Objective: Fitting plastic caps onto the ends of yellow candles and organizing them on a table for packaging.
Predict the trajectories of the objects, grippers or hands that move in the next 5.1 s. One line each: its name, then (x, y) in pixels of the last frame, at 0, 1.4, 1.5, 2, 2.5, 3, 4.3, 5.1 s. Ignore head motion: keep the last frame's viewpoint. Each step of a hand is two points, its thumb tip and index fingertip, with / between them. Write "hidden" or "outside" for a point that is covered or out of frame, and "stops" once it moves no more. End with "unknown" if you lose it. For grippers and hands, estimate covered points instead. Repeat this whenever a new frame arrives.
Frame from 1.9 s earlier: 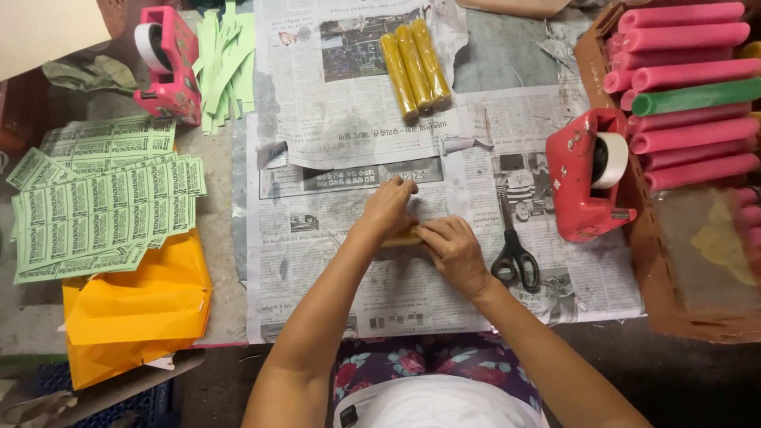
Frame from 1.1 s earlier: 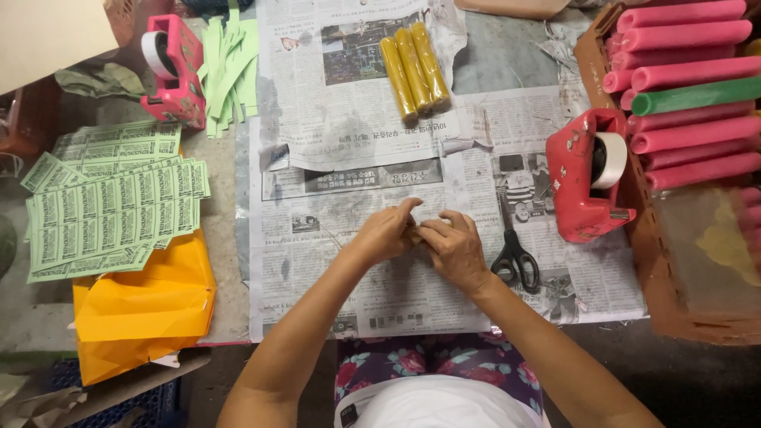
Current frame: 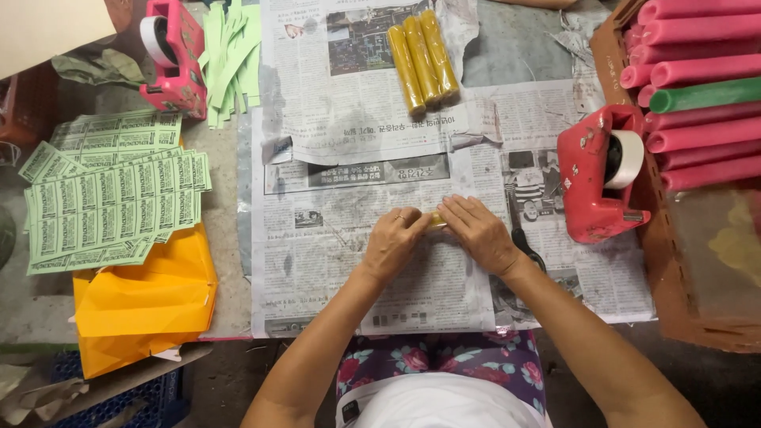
yellow candle in clear wrap: (435, 220) (441, 217) (440, 216) (434, 212) (431, 210) (431, 209) (456, 187) (470, 189)
left hand: (423, 227)/(430, 219) (413, 223)/(431, 212) (418, 225)/(430, 216) (420, 231)/(430, 220) (421, 231)/(430, 218) (408, 235)/(430, 203) (474, 194)/(458, 161) (484, 199)/(475, 166)
right hand: (443, 228)/(437, 208) (629, 237)/(650, 221) (617, 236)/(624, 229) (457, 216)/(463, 193) (433, 210)/(454, 177) (443, 219)/(454, 170) (450, 204)/(466, 165) (637, 192)/(670, 164)

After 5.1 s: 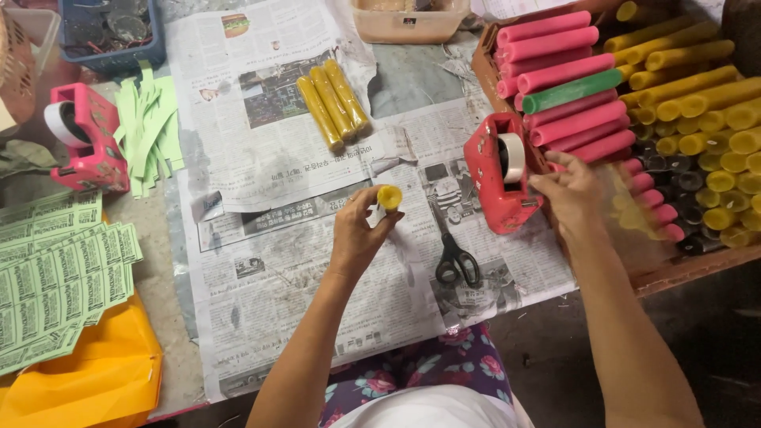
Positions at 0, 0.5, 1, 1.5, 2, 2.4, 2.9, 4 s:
yellow candle in clear wrap: (390, 208) (385, 202) (379, 197) (377, 196) (376, 196) (383, 199) (392, 208) (387, 205)
left hand: (405, 214)/(390, 188) (399, 203)/(379, 176) (391, 196)/(374, 172) (393, 194)/(376, 163) (389, 184)/(378, 159) (404, 199)/(395, 170) (409, 213)/(383, 175) (394, 216)/(384, 178)
right hand: (532, 182)/(551, 155) (527, 222)/(540, 227) (495, 238)/(519, 214) (417, 153)/(403, 131) (396, 156)/(399, 127) (384, 178)/(399, 132) (384, 181)/(396, 138) (383, 225)/(381, 197)

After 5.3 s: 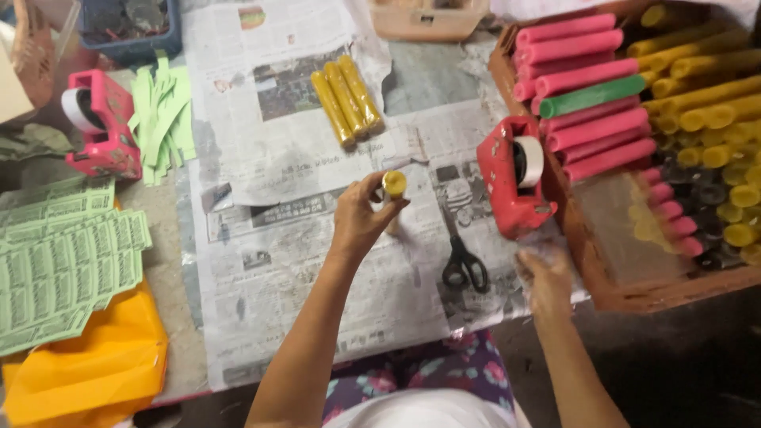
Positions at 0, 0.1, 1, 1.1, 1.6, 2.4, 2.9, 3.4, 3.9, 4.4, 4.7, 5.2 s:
yellow candle in clear wrap: (394, 200) (392, 199) (388, 199) (389, 198) (401, 203) (413, 230) (401, 186) (384, 192) (378, 190) (380, 196) stops
left hand: (406, 204)/(390, 177) (408, 202)/(391, 175) (406, 186)/(393, 162) (407, 188)/(397, 163) (417, 208)/(414, 183) (418, 236)/(415, 207) (368, 216)/(364, 180) (401, 191)/(380, 167) (389, 194)/(369, 156) (391, 191)/(375, 166) (395, 193)/(380, 168) (397, 193)/(382, 168)
right hand: (523, 250)/(536, 243) (528, 245)/(562, 228) (417, 159)/(412, 131) (406, 168)/(414, 130) (398, 181)/(408, 135) (419, 235)/(412, 243) (386, 203)/(395, 171) (406, 208)/(416, 167) (382, 211)/(379, 190) (553, 184)/(564, 163) (542, 194)/(559, 173) (546, 232)/(569, 206)

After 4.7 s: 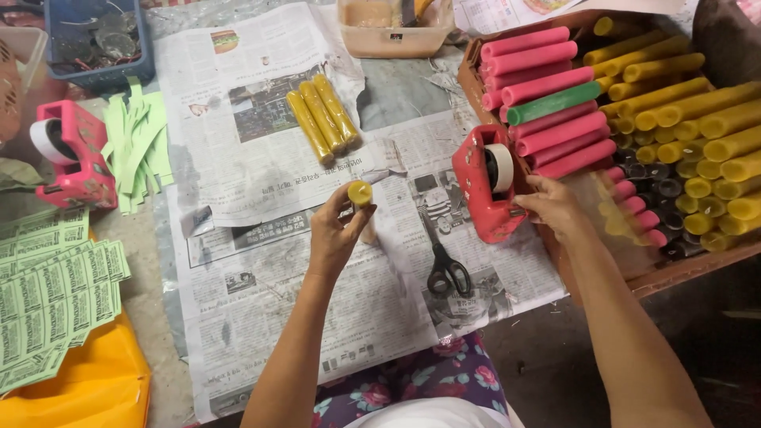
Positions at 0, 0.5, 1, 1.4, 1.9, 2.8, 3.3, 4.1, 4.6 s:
yellow candle in clear wrap: (364, 210) (365, 209) (361, 205) (357, 207) (353, 202) (372, 209) (376, 225) (359, 216) (360, 217)
left hand: (374, 206)/(358, 183) (376, 206)/(360, 182) (373, 202)/(353, 178) (359, 195)/(352, 174) (374, 199)/(355, 163) (388, 216)/(364, 180) (386, 236)/(374, 198) (372, 220)/(357, 191) (371, 220)/(357, 190)
right hand: (516, 198)/(530, 176) (523, 234)/(542, 207) (507, 260)/(528, 248) (395, 192)/(391, 163) (374, 171)/(366, 148) (367, 191)/(389, 132) (364, 203)/(358, 179) (373, 232)/(379, 190) (508, 197)/(526, 173)

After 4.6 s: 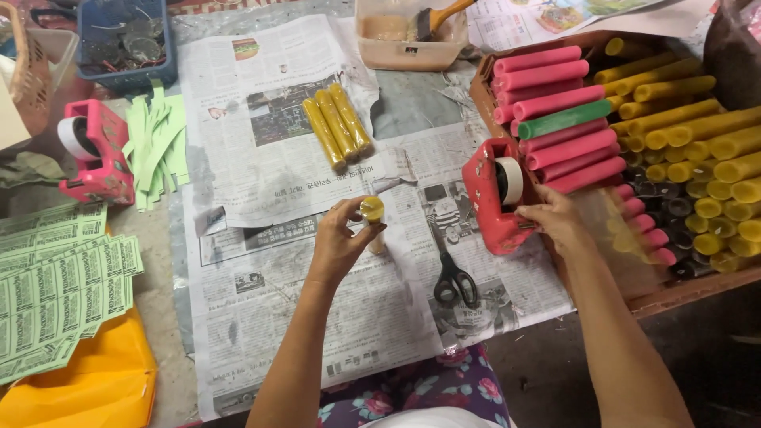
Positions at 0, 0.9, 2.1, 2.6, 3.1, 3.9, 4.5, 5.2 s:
yellow candle in clear wrap: (375, 224) (374, 221) (373, 222) (390, 227) (386, 229) (307, 130) stops
left hand: (385, 227)/(373, 197) (384, 220)/(371, 193) (391, 214)/(383, 185) (402, 237)/(398, 211) (395, 243)/(394, 208) (328, 149)/(308, 161) (347, 157)/(322, 126) (345, 259)/(315, 224)
right hand: (520, 211)/(538, 187) (518, 270)/(540, 259) (378, 200)/(393, 156) (384, 196)/(381, 168) (382, 213)/(375, 192) (487, 263)/(482, 244) (526, 282)/(518, 262) (723, 188)/outside

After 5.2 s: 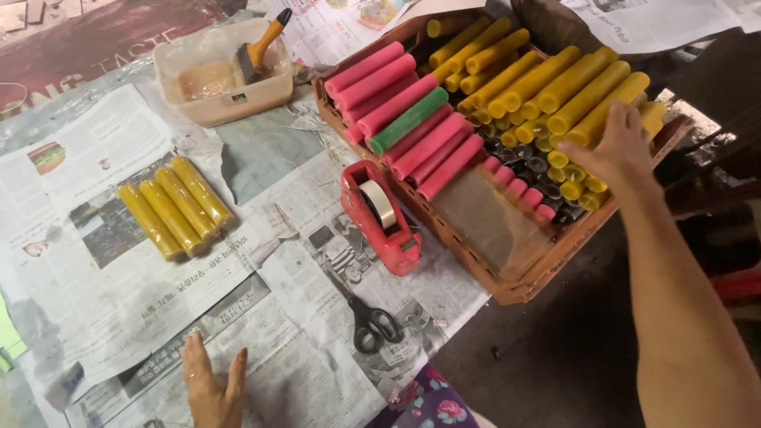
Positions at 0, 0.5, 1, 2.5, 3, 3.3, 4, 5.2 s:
yellow candle: (608, 111) (603, 112) (592, 151) (274, 359) (257, 367) (219, 401) (248, 390) (282, 321)
clear plastic wrapping sheet: (497, 221) (497, 221) (497, 221) (493, 218) (477, 214) (344, 273) (263, 366) (275, 377)
left hand: (243, 357)/(194, 334) (259, 358)/(226, 333) (279, 358)/(248, 329) (284, 378)/(266, 347) (269, 383)/(248, 355) (236, 414)/(210, 387) (263, 395)/(257, 369) (295, 375)/(276, 366)
right hand: (556, 147)/(618, 99) (557, 144)/(582, 116) (636, 179)/(633, 164) (525, 189)/(517, 184) (479, 183)/(461, 173) (332, 251)/(317, 251) (250, 386)/(225, 354) (298, 338)/(285, 306)

